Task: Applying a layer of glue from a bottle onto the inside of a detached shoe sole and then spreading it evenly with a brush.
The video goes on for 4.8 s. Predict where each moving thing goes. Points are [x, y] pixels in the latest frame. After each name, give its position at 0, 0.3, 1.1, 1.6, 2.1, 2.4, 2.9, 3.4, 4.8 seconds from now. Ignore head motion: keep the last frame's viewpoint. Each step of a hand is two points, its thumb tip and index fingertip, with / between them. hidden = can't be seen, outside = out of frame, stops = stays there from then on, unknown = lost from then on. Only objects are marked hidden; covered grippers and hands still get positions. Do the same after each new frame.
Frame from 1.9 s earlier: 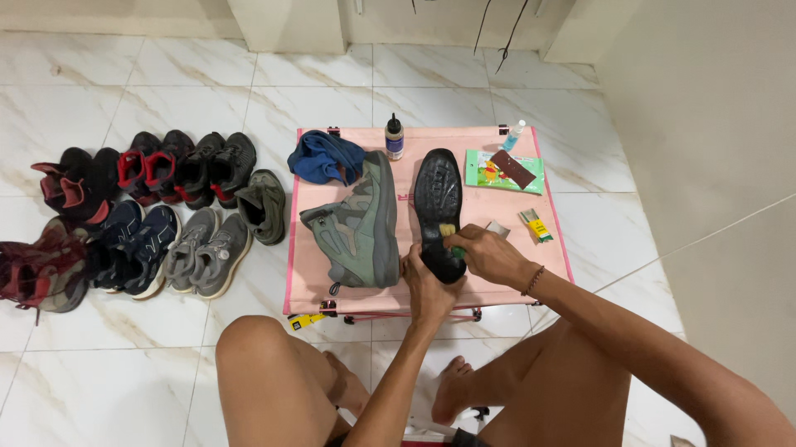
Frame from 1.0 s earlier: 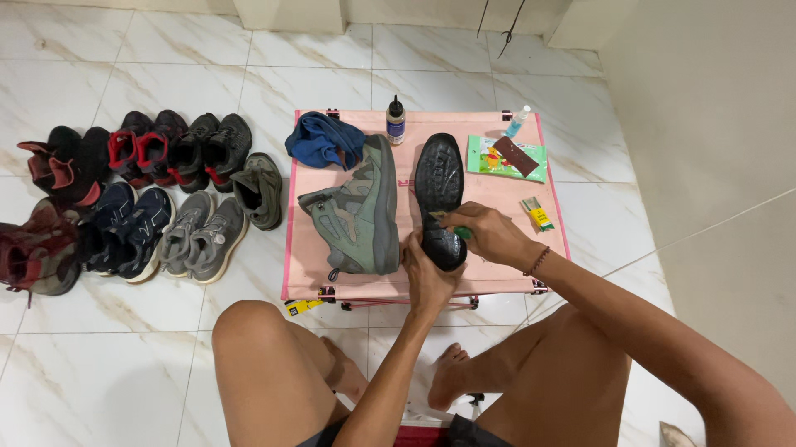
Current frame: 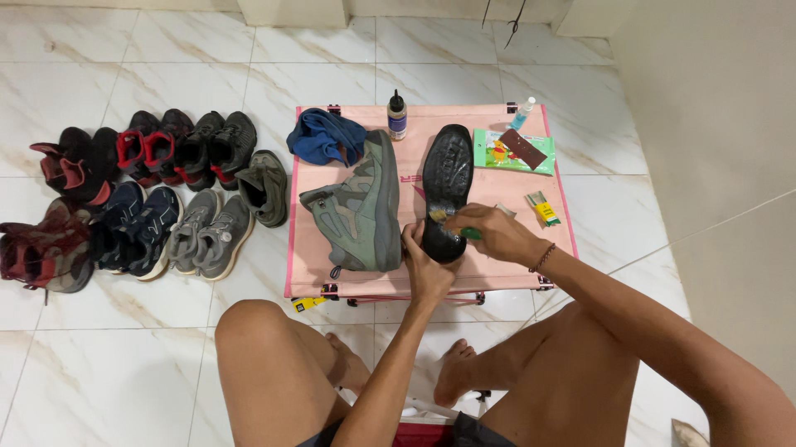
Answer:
wooden paintbrush with green tip: [458, 225] [463, 244] [456, 239] [462, 230] [455, 234] [462, 206] [449, 208] [450, 228] [469, 158]
right hand: [462, 231]/[446, 231] [457, 251]/[451, 253] [459, 243]/[452, 247] [461, 236]/[459, 234] [452, 240]/[451, 234] [454, 219]/[466, 224] [446, 218]/[451, 224] [456, 236]/[449, 235] [461, 166]/[465, 168]

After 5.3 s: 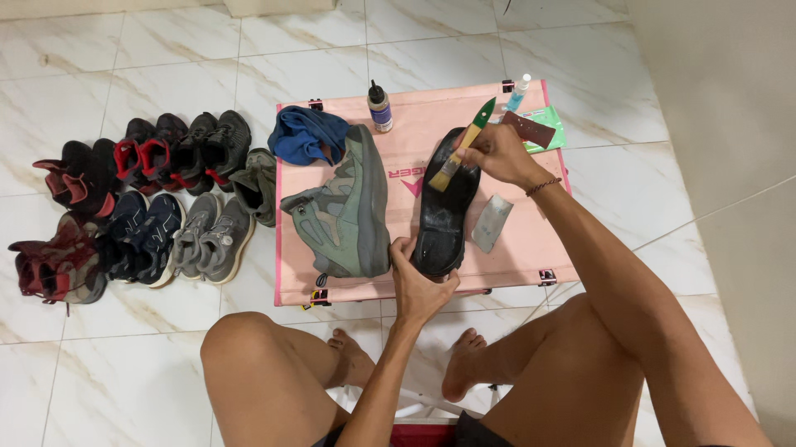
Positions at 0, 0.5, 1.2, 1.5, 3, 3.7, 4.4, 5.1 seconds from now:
wooden paintbrush with green tip: [463, 147] [469, 141] [470, 138] [487, 120] [457, 192] [484, 113] [488, 143] [450, 173]
left hand: [454, 276]/[410, 239] [454, 276]/[412, 244] [456, 279]/[414, 244] [456, 278]/[416, 244] [455, 281]/[415, 245] [456, 283]/[419, 247] [470, 248]/[428, 203] [469, 257]/[425, 216]
right hand: [456, 154]/[455, 150] [460, 148]/[460, 144] [462, 147]/[466, 144] [476, 128]/[478, 122] [458, 192]/[452, 190] [483, 119]/[484, 123] [480, 144]/[483, 136] [454, 168]/[450, 167]

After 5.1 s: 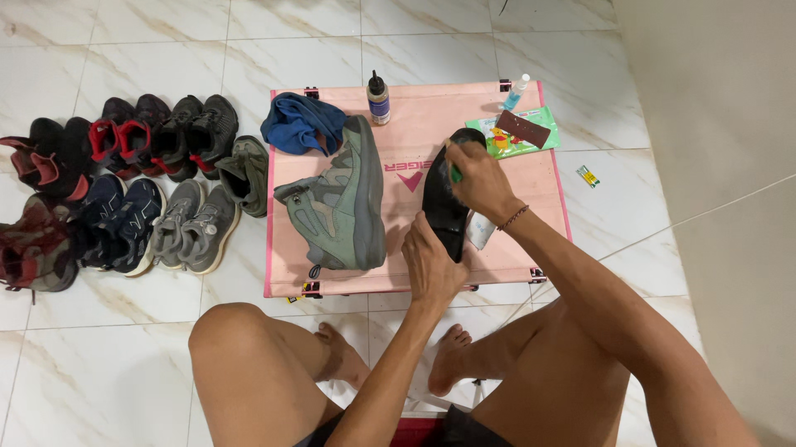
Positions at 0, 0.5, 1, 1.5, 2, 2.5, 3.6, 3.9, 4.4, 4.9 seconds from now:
black detached shoe sole: [448, 199] [448, 199] [451, 196] [426, 192] [422, 191] [424, 193] [429, 192] stops
wooden paintbrush with green tip: [454, 168] [464, 166] [509, 137] [532, 193] stops
glue bottle with blue label and black nozzle: [378, 99] [378, 99] [378, 99] [378, 99] [378, 99] [385, 102] [458, 151] stops
left hand: [465, 252]/[423, 210] [464, 258]/[423, 217] [464, 256]/[422, 217] [450, 247]/[408, 222] stops
right hand: [453, 164]/[450, 162] [463, 168]/[461, 167] [501, 131]/[504, 127] [526, 185]/[531, 187] [486, 142]/[498, 129] [376, 113]/[388, 91] [450, 163]/[455, 138] [447, 164]/[451, 139] [444, 163]/[450, 139] [445, 157]/[450, 136]

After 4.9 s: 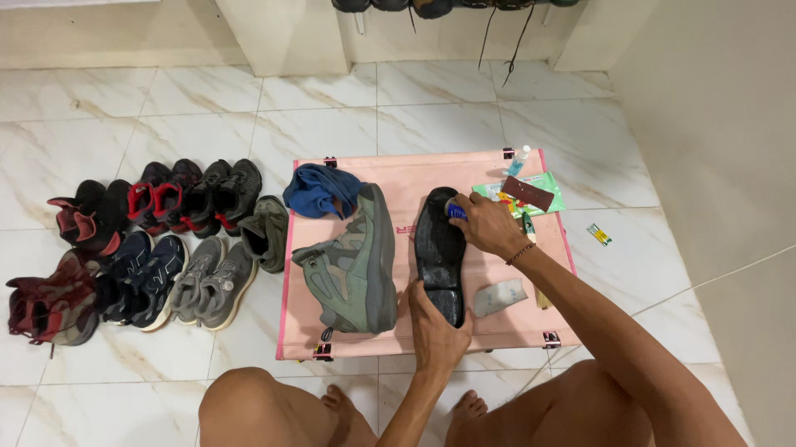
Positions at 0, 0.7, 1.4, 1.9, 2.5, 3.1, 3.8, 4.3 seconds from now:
black detached shoe sole: [439, 255] [440, 253] [440, 252] [441, 251] [444, 247] [444, 244] stops
glue bottle with blue label and black nozzle: [459, 211] [453, 223] [450, 237] [450, 243] [454, 234] [459, 227] [460, 257] [460, 260]
right hand: [452, 220]/[457, 200] [448, 234]/[451, 211] [446, 247]/[448, 227] [447, 253]/[447, 231] [449, 246]/[452, 224] [452, 237]/[456, 216] [455, 267]/[453, 244] [454, 270]/[453, 247]

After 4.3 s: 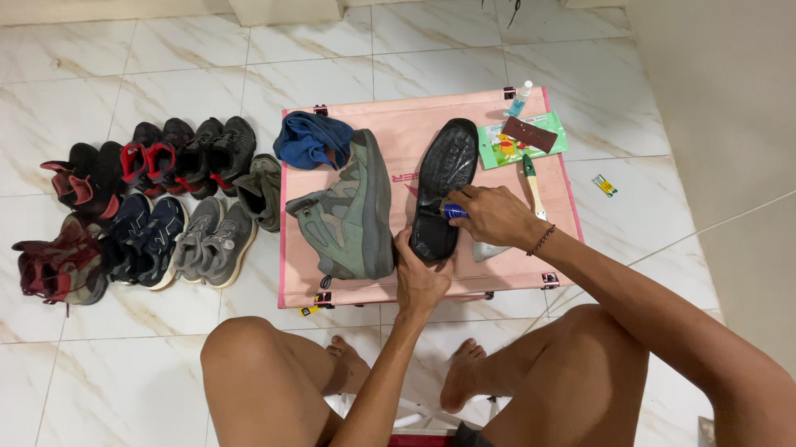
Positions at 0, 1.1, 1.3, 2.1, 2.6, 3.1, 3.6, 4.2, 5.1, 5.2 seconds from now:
glue bottle with blue label and black nozzle: [458, 211] [456, 220] [454, 221] [454, 228] [458, 243] [471, 244] [476, 240] [474, 252] [476, 236] [475, 247]
left hand: [454, 257]/[409, 228] [457, 256]/[408, 229] [459, 255]/[410, 230] [460, 253]/[412, 231] [456, 255]/[415, 233] [455, 256]/[424, 241] [447, 259]/[434, 249] stops
right hand: [451, 221]/[451, 199] [450, 229]/[449, 204] [449, 231]/[447, 204] [450, 240]/[449, 216] [452, 255]/[447, 231] [466, 260]/[455, 238] [480, 254]/[475, 238] [477, 266]/[473, 248] [480, 249]/[482, 233] [480, 258]/[480, 240]

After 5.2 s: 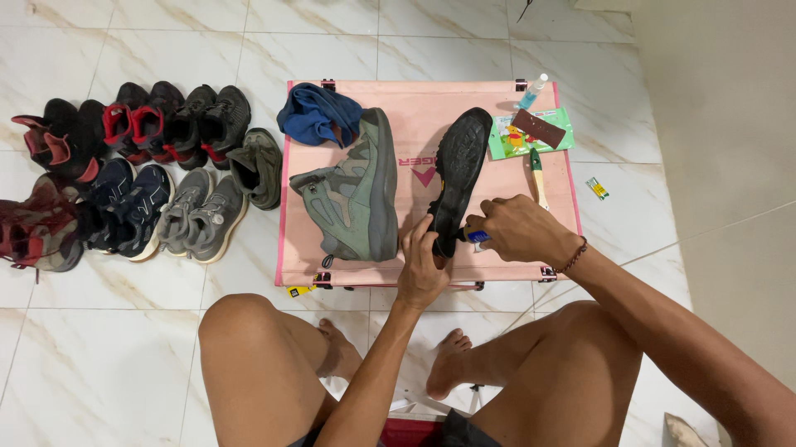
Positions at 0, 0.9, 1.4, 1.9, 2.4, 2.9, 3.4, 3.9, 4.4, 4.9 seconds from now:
glue bottle with blue label and black nozzle: [479, 236] [497, 197] [495, 197] [493, 191] [498, 178] [505, 158] [504, 140] [498, 119] [481, 127] [484, 119]
right hand: [483, 247]/[485, 230] [498, 209]/[500, 192] [495, 207]/[498, 192] [496, 202]/[500, 185] [500, 189]/[502, 172] [508, 173]/[510, 148] [494, 159]/[505, 127] [479, 125]/[502, 120] [462, 137]/[491, 127] [465, 129]/[493, 116]

